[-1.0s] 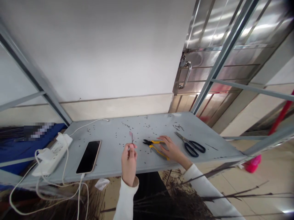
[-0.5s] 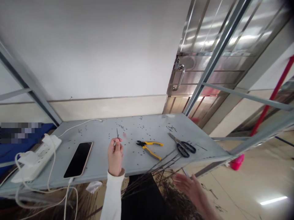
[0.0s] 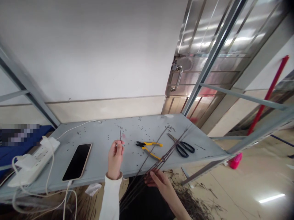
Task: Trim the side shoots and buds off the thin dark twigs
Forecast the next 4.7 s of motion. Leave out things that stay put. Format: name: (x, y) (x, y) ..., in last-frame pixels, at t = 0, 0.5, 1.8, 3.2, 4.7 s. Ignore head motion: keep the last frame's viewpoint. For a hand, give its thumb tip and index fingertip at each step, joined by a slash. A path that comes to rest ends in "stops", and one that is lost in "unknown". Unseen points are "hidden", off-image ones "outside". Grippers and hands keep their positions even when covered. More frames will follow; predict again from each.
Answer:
bunch of long thin dark twigs: (149, 173) (138, 156) (129, 151) (132, 152) (128, 158)
black-handled scissors: (181, 145) (181, 145) (181, 145) (181, 145) (161, 149)
short dark twig piece: (120, 137) (126, 146) (121, 143) (124, 144) (123, 149)
left hand: (121, 140)/(124, 145) (139, 158)/(137, 149) (130, 144)/(130, 144) (131, 145)/(130, 145) (134, 152)/(132, 155)
right hand: (151, 172)/(148, 173) (137, 160)/(136, 164) (135, 156)/(133, 161) (178, 150)/(173, 149) (154, 150)/(155, 147)

